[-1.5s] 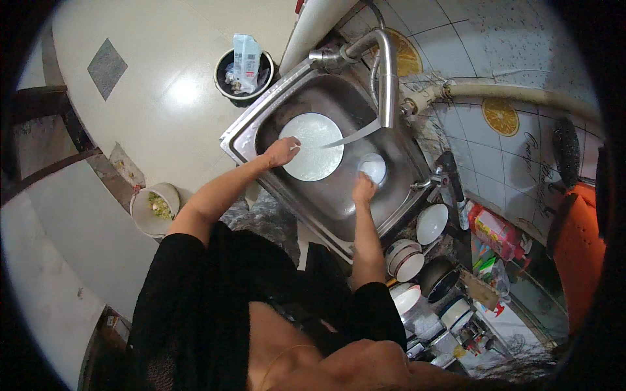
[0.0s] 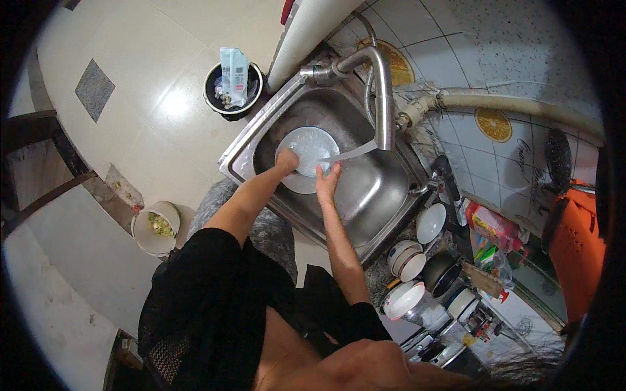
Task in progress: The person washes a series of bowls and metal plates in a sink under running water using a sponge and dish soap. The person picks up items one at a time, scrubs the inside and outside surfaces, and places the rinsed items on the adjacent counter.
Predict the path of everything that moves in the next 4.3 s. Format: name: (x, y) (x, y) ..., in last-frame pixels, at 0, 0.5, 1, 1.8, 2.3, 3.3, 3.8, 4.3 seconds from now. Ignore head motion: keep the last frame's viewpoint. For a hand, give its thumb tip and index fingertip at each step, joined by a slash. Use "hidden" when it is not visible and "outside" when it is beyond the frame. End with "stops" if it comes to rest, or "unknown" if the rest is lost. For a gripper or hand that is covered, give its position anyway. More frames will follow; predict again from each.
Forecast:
small white bowl: (316, 161) (316, 166) (320, 180) (378, 208) (413, 267) stops
large white bowl: (305, 158) (305, 158) (305, 158) (308, 165) (313, 163) (308, 160) (311, 159) (321, 171)
left hand: (303, 161)/(295, 158) (291, 129)/(292, 124) (290, 140)/(290, 137) (302, 163)/(303, 145) (322, 168)/(319, 167) (307, 132)/(306, 122) (315, 80)/(323, 87) (312, 140)/(303, 154)
right hand: (323, 167)/(335, 160) (315, 180)/(324, 169) (326, 196)/(329, 180) (378, 226)/(389, 225) (407, 280)/(406, 277) (301, 168)/(309, 159) (301, 168)/(309, 160) (319, 176)/(320, 165)

